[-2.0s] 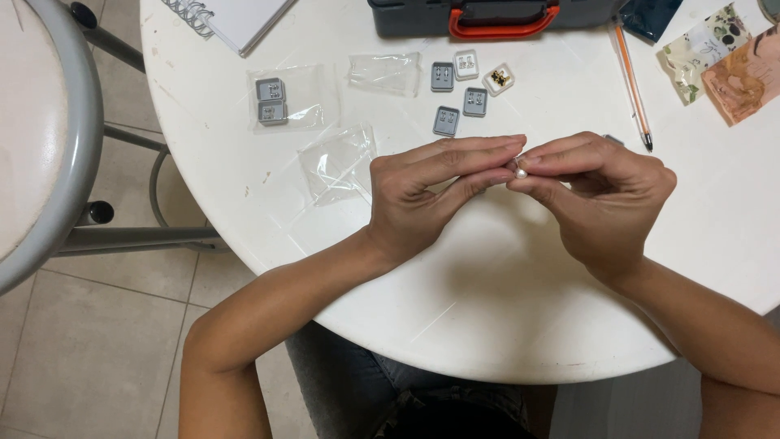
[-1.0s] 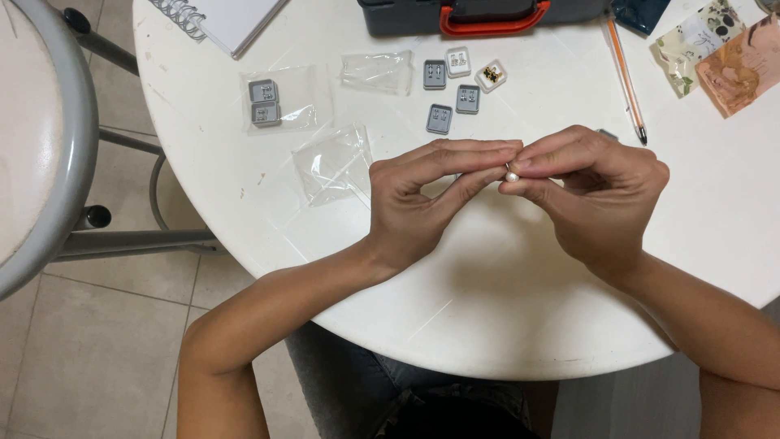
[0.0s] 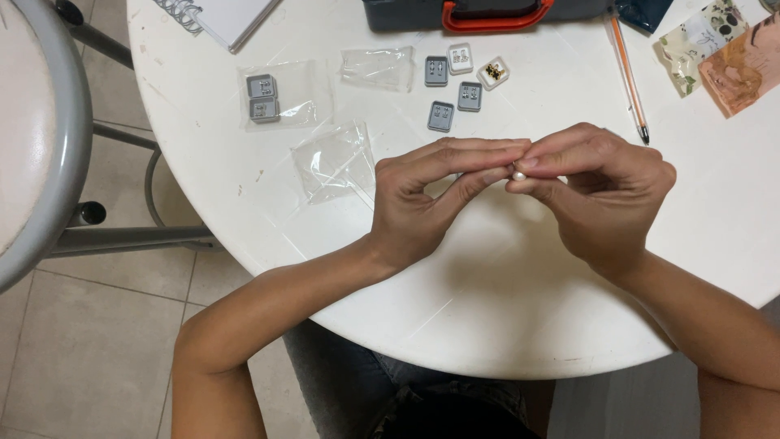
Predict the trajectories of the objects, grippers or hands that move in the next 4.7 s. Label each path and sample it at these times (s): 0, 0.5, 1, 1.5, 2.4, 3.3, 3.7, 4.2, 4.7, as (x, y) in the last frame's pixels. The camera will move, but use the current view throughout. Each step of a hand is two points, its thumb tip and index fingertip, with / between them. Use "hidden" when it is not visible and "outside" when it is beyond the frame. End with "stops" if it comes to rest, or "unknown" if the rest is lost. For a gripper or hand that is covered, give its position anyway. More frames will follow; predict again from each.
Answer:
pearl earring: (518, 174) (510, 162) (504, 152) (498, 142) (503, 148) (503, 159) (528, 149) (504, 160) (504, 157)
left hand: (501, 175)/(511, 155) (496, 155)/(500, 149) (480, 148)/(481, 169) (476, 139)/(484, 141) (490, 151)/(492, 150) (487, 136)/(506, 143) (479, 131)/(498, 132) (486, 135)/(503, 137) (488, 143)/(508, 140)
right hand: (505, 183)/(533, 175) (502, 163)/(521, 157) (510, 154)/(499, 155) (517, 139)/(513, 138) (507, 147)/(506, 150) (496, 155)/(516, 156) (516, 154)/(543, 144) (494, 160)/(513, 156) (497, 156)/(521, 156)

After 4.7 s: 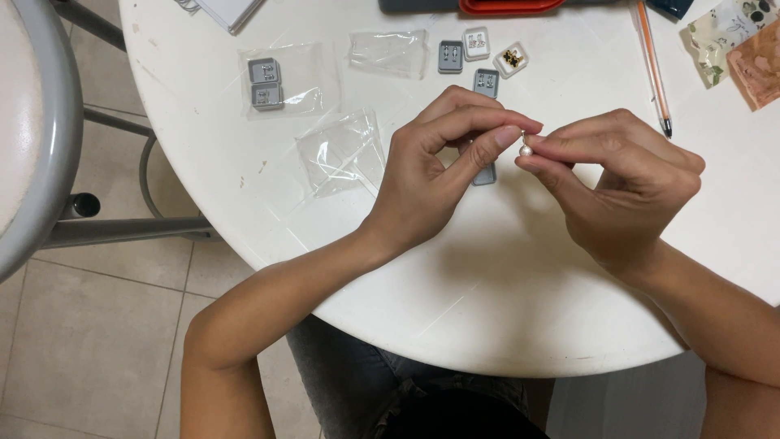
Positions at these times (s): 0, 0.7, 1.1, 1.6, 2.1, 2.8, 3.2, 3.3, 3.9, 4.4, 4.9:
pearl earring: (525, 149) (538, 155) (538, 158) (527, 146) (489, 169) hidden hidden hidden (483, 165) stops
pearl earring: (494, 147) (494, 147) (494, 147) (494, 147) (494, 147) (494, 147) (494, 147) (494, 147) (491, 149) (470, 176) (459, 181)
left hand: (512, 134)/(533, 130) (523, 155)/(537, 134) (542, 181)/(539, 135) (546, 194)/(530, 110) (482, 187)/(468, 158) (485, 175)/(464, 168) (458, 155)/(460, 176) (479, 173)/(466, 166) (484, 186)/(466, 156) stops
right hand: (516, 147)/(543, 148) (528, 155)/(553, 148) (535, 160)/(553, 153) (518, 145)/(541, 145) (490, 164)/(500, 167) (492, 153)/(498, 170) (517, 165)/(500, 167) (499, 169)/(497, 162) (496, 145)/(498, 139) (484, 161)/(481, 161) (482, 166)/(477, 163)

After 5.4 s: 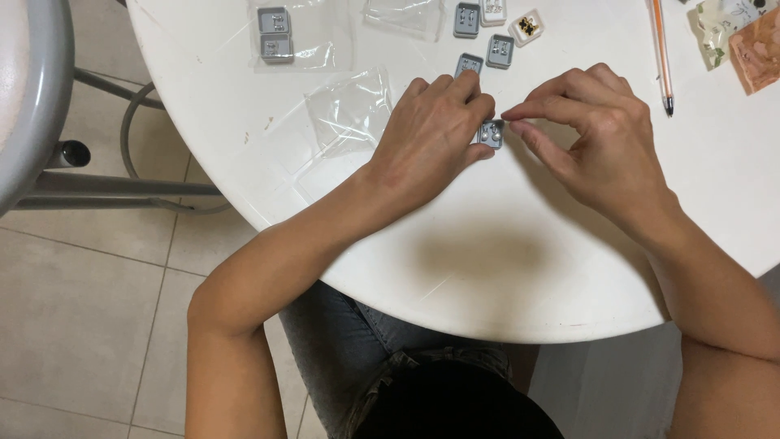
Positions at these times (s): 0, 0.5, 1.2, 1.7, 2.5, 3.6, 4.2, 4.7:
pearl earring: (485, 135) (485, 135) (485, 135) (512, 126) (572, 106) (545, 110) (529, 58) (540, 69)
pearl earring: (496, 135) (496, 135) (496, 135) (496, 135) (496, 135) (496, 135) (496, 135) (553, 124)
small gray earring box: (489, 134) (493, 110) (500, 63) (510, 66) (549, 93) (544, 107) (525, 54) (536, 65)
left hand: (488, 150)/(476, 121) (462, 100)/(495, 87) (500, 88)/(506, 44) (511, 89)/(516, 46) (548, 112)/(556, 71) (540, 114)/(553, 85) (533, 80)/(523, 30) (544, 90)/(538, 41)
right hand: (518, 120)/(507, 113) (519, 120)/(527, 91) (518, 121)/(506, 107) (506, 147)/(495, 132) (562, 93)/(598, 95) (564, 89)/(562, 98) (534, 168)/(511, 170) (538, 132)/(543, 120)

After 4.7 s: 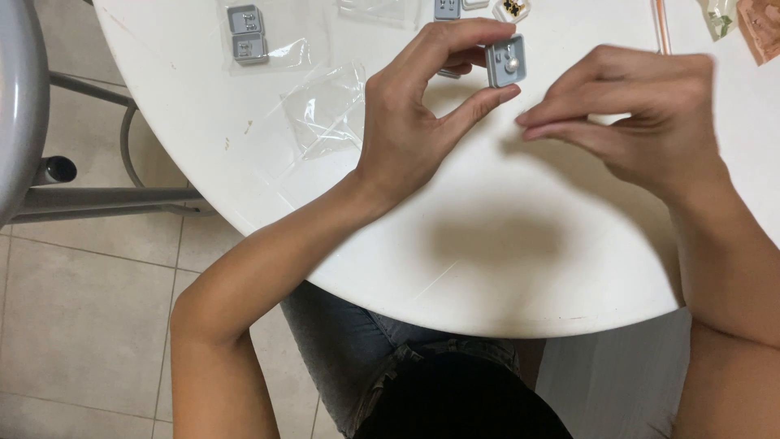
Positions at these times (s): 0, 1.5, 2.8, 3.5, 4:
pearl earring: (513, 63) (528, 78) hidden (560, 83) (560, 83)
pearl earring: (522, 128) (525, 81) hidden (550, 83) (550, 83)
small gray earring box: (506, 61) (525, 74) (557, 71) stops
clear plastic bag with two gray boxes: (269, 34) (269, 34) (326, 126) (439, 210) (442, 202)
left hand: (517, 87)/(506, 35) (528, 94)/(532, 53) (340, 149)/(295, 72) (438, 252)/(421, 175) (427, 235)/(426, 170)
right hand: (518, 130)/(522, 117) (612, 45)/(637, 18) (472, 123)/(444, 83) (455, 187)/(441, 191) (443, 192)/(444, 190)

